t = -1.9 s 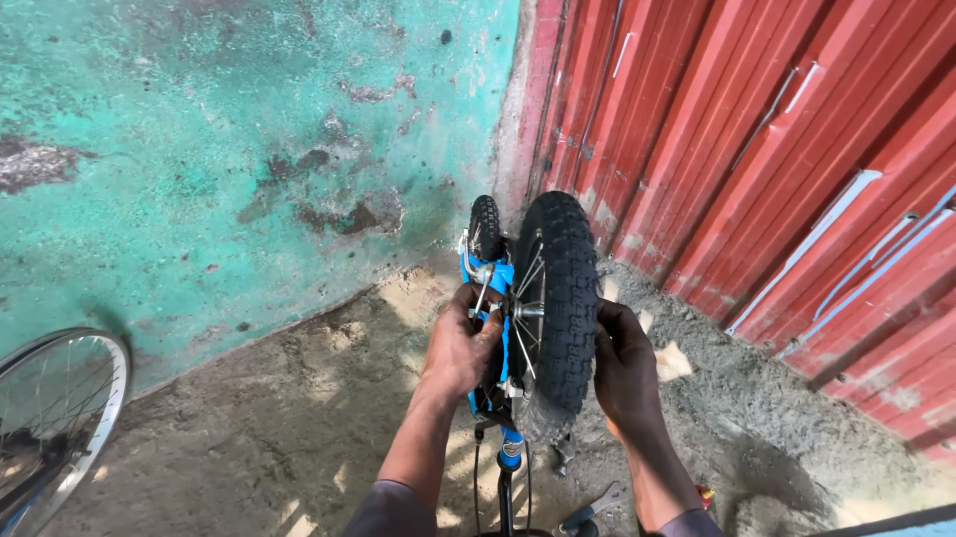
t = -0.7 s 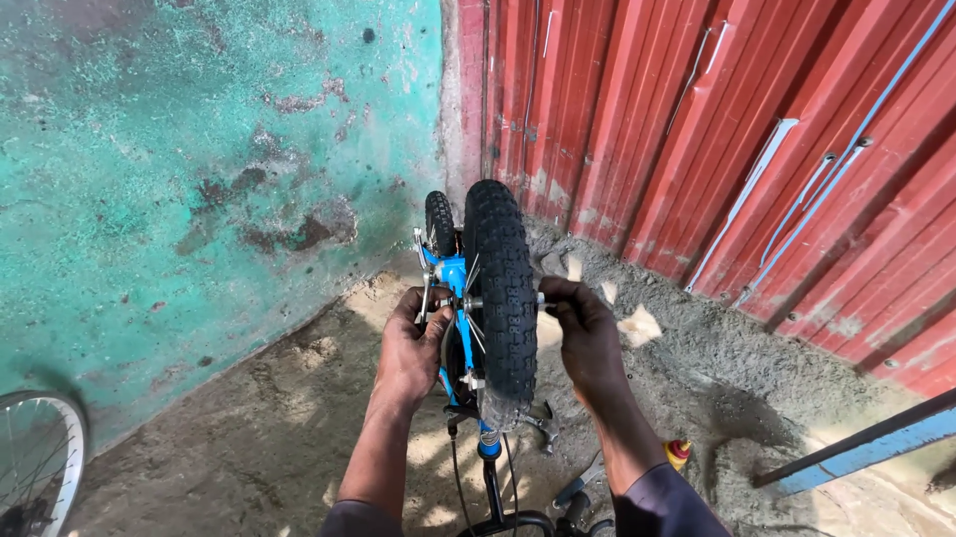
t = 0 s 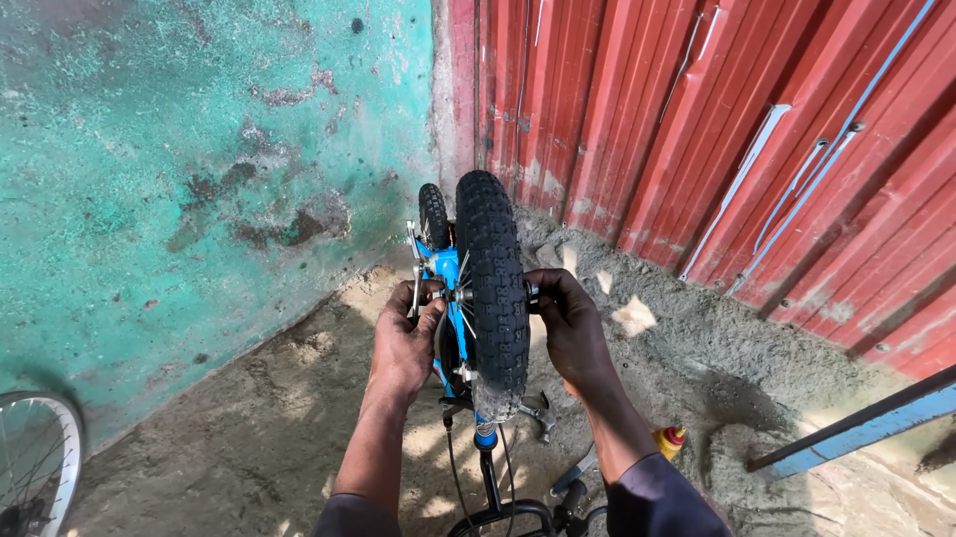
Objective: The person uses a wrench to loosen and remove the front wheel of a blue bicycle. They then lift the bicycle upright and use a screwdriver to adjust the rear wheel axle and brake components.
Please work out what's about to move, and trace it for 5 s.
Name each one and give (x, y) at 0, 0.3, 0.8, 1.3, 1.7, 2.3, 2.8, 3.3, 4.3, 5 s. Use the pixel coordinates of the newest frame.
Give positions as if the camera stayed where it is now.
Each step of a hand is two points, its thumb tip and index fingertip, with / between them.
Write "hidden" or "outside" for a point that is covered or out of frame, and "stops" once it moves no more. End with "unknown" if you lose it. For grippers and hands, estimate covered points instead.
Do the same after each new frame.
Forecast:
small silver wrench: (415, 294) (415, 292) (416, 293) (417, 293) (416, 293) (416, 293) (416, 292) (423, 288) (438, 294) (425, 280)

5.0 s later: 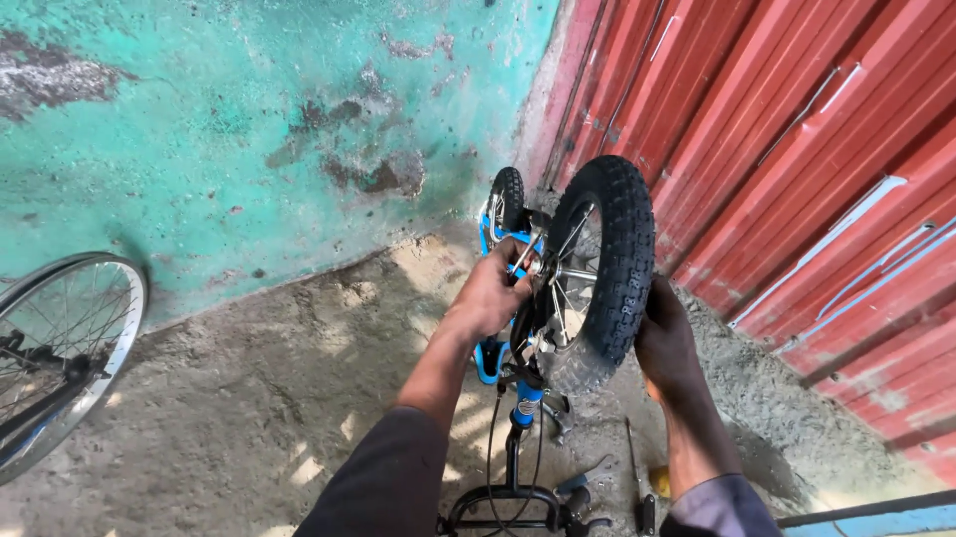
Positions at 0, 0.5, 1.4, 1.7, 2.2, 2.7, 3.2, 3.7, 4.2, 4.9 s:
small silver wrench: (526, 251) (527, 249) (517, 247) (513, 250) (516, 252) (529, 255) (522, 256) (505, 262) (501, 257) (501, 252)
left hand: (523, 279)/(526, 266) (531, 280)/(538, 266) (526, 258)/(525, 286) (518, 259)/(524, 265) (533, 278)/(544, 254) (533, 279)/(540, 259) (530, 280)/(538, 267) (524, 272)/(531, 263) (520, 264)/(527, 259) (534, 263)/(534, 266)

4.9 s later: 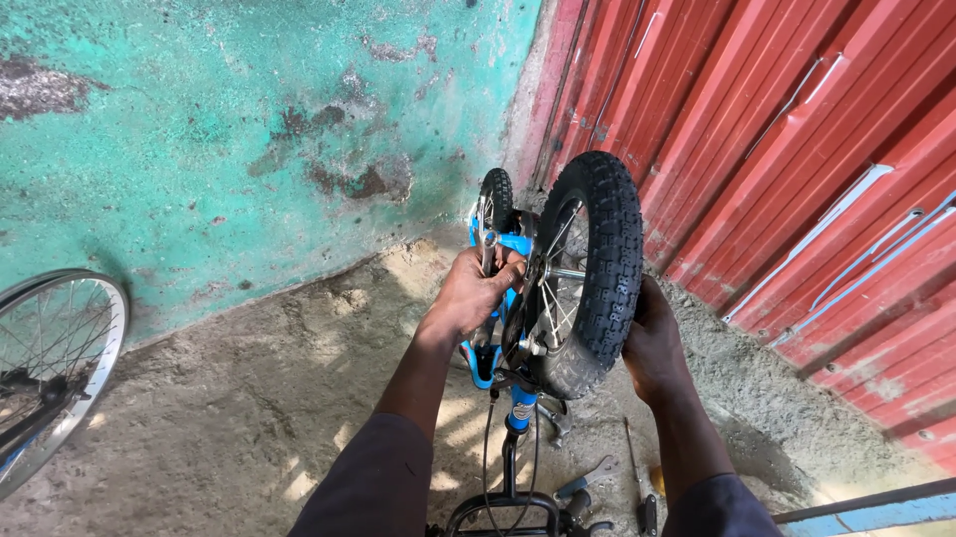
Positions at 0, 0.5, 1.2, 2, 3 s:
small silver wrench: (488, 255) (491, 254) (494, 259) (556, 463) outside
left hand: (523, 265)/(523, 268) (525, 263)/(522, 265) (521, 251)/(514, 273) (503, 350)/(515, 368) (503, 362)/(515, 363)
right hand: (597, 307)/(610, 278) (598, 310)/(611, 281) (606, 305)/(617, 278) (569, 517)/(562, 487) (513, 397)/(503, 399)

